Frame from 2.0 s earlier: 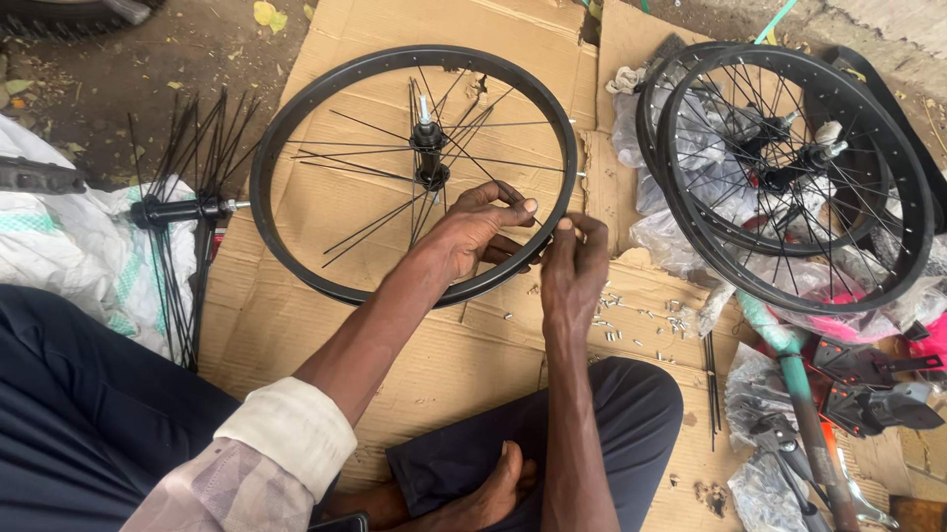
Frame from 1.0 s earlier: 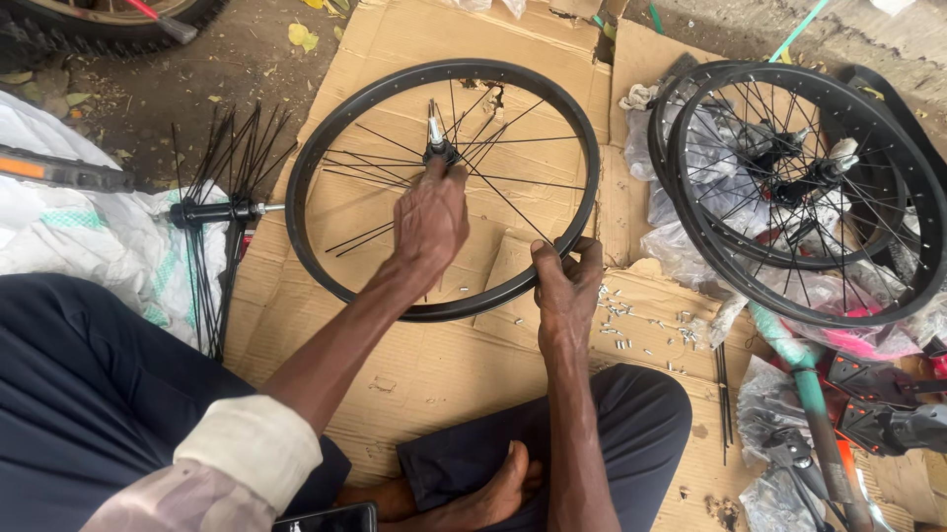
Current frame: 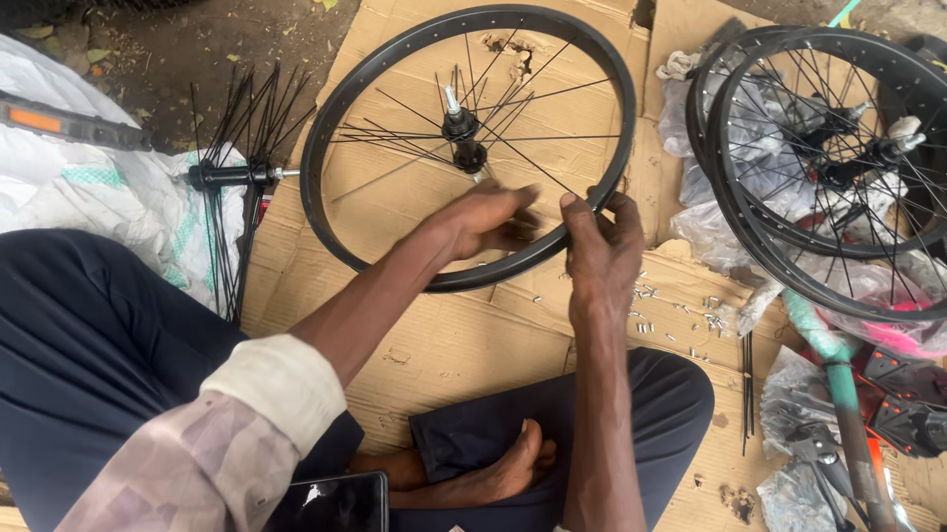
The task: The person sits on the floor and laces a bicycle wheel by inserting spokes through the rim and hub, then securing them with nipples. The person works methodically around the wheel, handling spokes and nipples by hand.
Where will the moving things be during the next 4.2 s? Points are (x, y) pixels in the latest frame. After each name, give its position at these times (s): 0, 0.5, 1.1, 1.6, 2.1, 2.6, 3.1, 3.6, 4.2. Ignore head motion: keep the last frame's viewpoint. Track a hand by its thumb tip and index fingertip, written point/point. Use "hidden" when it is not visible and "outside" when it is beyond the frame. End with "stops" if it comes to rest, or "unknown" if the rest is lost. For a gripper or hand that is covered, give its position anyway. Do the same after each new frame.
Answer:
partly laced black bicycle wheel: (466, 145) (472, 145) (473, 152) (471, 158) (471, 161) (478, 162) (472, 165) (474, 159) (435, 158)
left hand: (537, 189)/(530, 214) (537, 126)/(554, 143) (530, 144)/(540, 153) (548, 155)/(546, 165) (542, 189)/(520, 141) (459, 130)/(458, 122) (449, 132)/(448, 112) (468, 116)/(485, 131) (409, 115)/(433, 124)
right hand: (572, 199)/(586, 199) (581, 206)/(591, 199) (588, 209)/(594, 199) (586, 218)/(592, 207) (595, 218)/(595, 208) (600, 220)/(598, 209) (597, 224)/(599, 211) (596, 220)/(597, 206) (581, 168)/(577, 175)

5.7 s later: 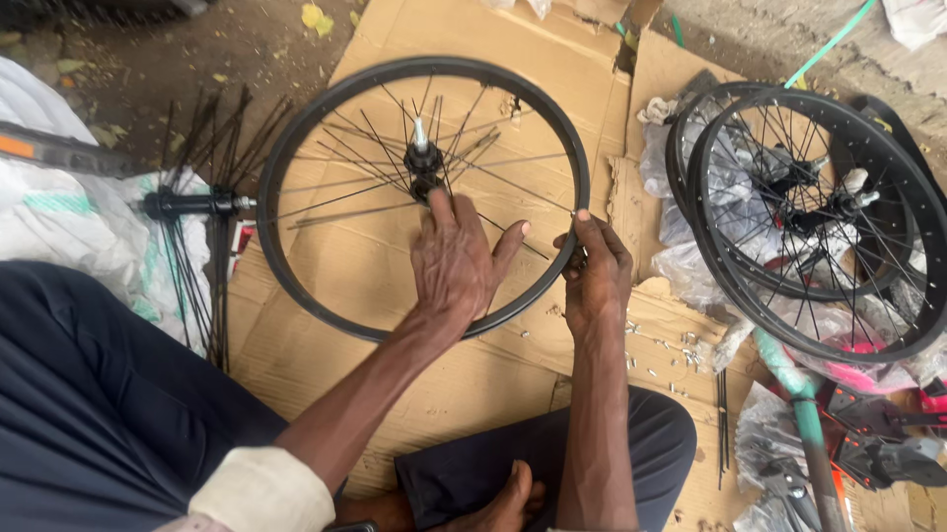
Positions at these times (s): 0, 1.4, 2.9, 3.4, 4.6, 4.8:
left hand: (523, 226)/(466, 216) (544, 253)/(547, 242) (547, 260)/(547, 247) (550, 261)/(551, 249) (544, 263)/(559, 226) (551, 252)/(555, 226)
right hand: (584, 213)/(575, 221) (590, 274)/(586, 262) (549, 284)/(558, 286) (549, 287)/(559, 291) (552, 275)/(554, 271) (551, 275)/(551, 272)

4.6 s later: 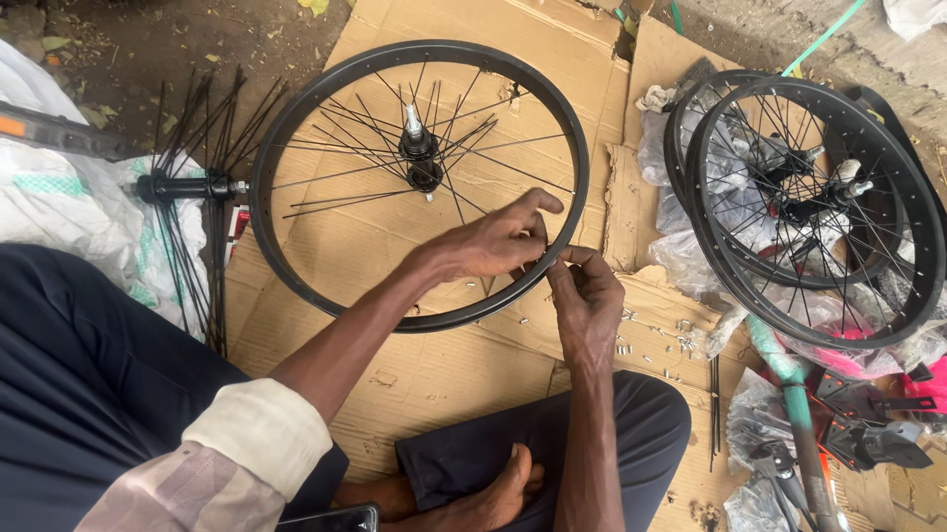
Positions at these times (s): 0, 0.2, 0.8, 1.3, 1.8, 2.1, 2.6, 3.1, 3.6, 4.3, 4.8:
left hand: (543, 249)/(558, 212) (550, 237)/(554, 212) (547, 240)/(546, 217) (527, 248)/(514, 252) (550, 212)/(535, 219) (551, 210)/(538, 219) (540, 208)/(530, 216) (538, 216)/(529, 222) (539, 212)/(528, 219) (546, 234)/(557, 204) (555, 234)/(562, 197)
right hand: (551, 261)/(553, 257) (550, 261)/(550, 258) (548, 260)/(551, 255) (582, 255)/(585, 250) (599, 257)/(601, 256) (582, 249)/(585, 248) (561, 251)/(569, 249) (557, 259)/(565, 259) (558, 255)/(572, 251) (556, 252)/(559, 251) (558, 252)/(555, 254)

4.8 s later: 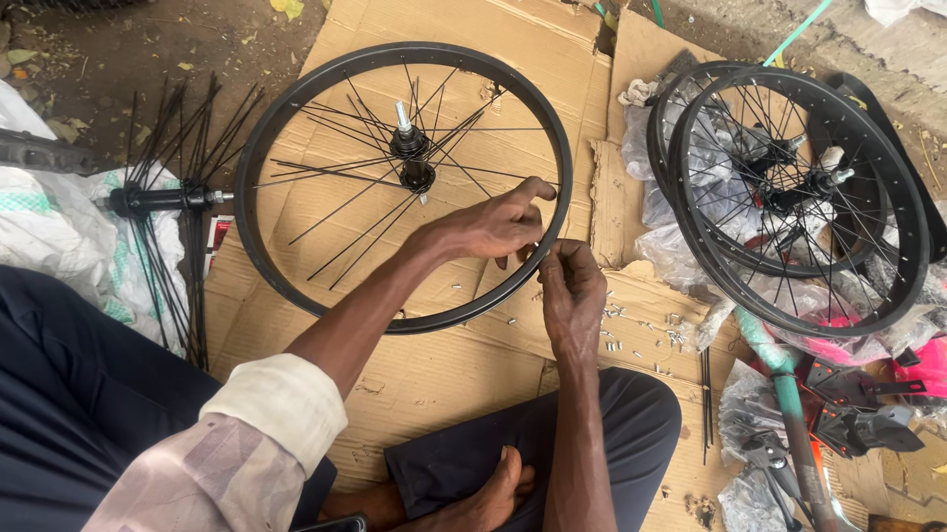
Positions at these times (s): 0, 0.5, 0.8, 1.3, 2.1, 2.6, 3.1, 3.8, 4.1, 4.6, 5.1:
partly laced black bicycle wheel: (407, 177) (409, 175) (408, 174) (417, 173) (423, 175) (437, 180) (434, 179) (423, 180) stops
left hand: (543, 234)/(549, 196) (543, 230)/(551, 188) (539, 223)/(546, 188) (385, 215)/(391, 160) (509, 220)/(488, 229) (446, 177)/(442, 163) (425, 146)/(418, 135) (428, 176)/(445, 183) (462, 184)/(461, 182) (456, 196)/(450, 208) (418, 213)/(432, 198)
right hand: (546, 252)/(543, 254) (545, 254)/(547, 247) (545, 254)/(559, 245) (521, 258)/(528, 243) (543, 240)/(555, 219) (554, 253)/(558, 239) (553, 253)/(563, 234) (579, 218)/(569, 215) (568, 222)/(562, 212) stops

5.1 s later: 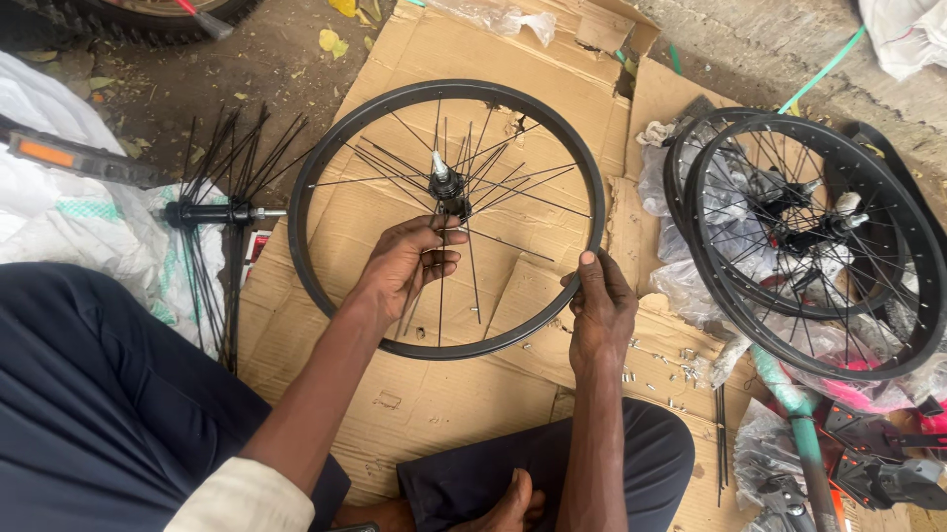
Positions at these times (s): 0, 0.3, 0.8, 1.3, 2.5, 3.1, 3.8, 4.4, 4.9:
left hand: (442, 237)/(456, 224) (440, 248)/(456, 230) (536, 250)/(495, 254) (575, 273)/(572, 269) (575, 272)/(581, 262) (575, 270)/(580, 261) (583, 262)/(584, 233) (574, 267)/(584, 232) (579, 255)/(580, 236)
right hand: (586, 254)/(582, 248) (586, 254)/(582, 249) (587, 254)/(587, 247) (611, 258)/(590, 253) (594, 288)/(601, 282) (586, 286)/(599, 281) (581, 284)/(589, 275) stops

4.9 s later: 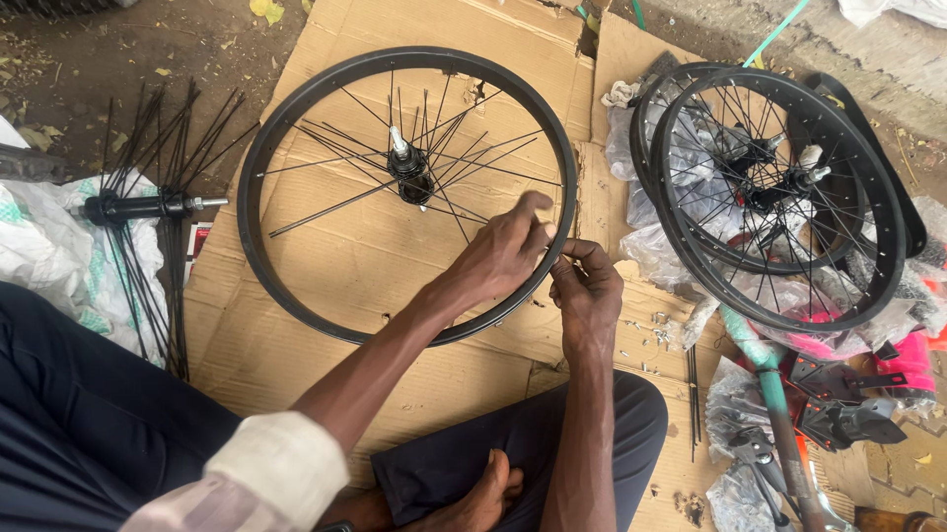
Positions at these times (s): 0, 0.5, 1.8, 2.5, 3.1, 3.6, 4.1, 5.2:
left hand: (547, 227)/(547, 207) (562, 271)/(533, 269) (541, 237)/(546, 221) (537, 237)/(543, 223) (538, 238)/(542, 223) (539, 245)/(542, 230) (545, 257)/(550, 235) (536, 228)/(524, 230)
right hand: (551, 256)/(554, 250) (582, 271)/(570, 261) (552, 263)/(565, 261) (547, 268)/(557, 267) (560, 265)/(571, 256) (569, 267)/(576, 258) (566, 281)/(577, 279) (545, 247)/(550, 239)

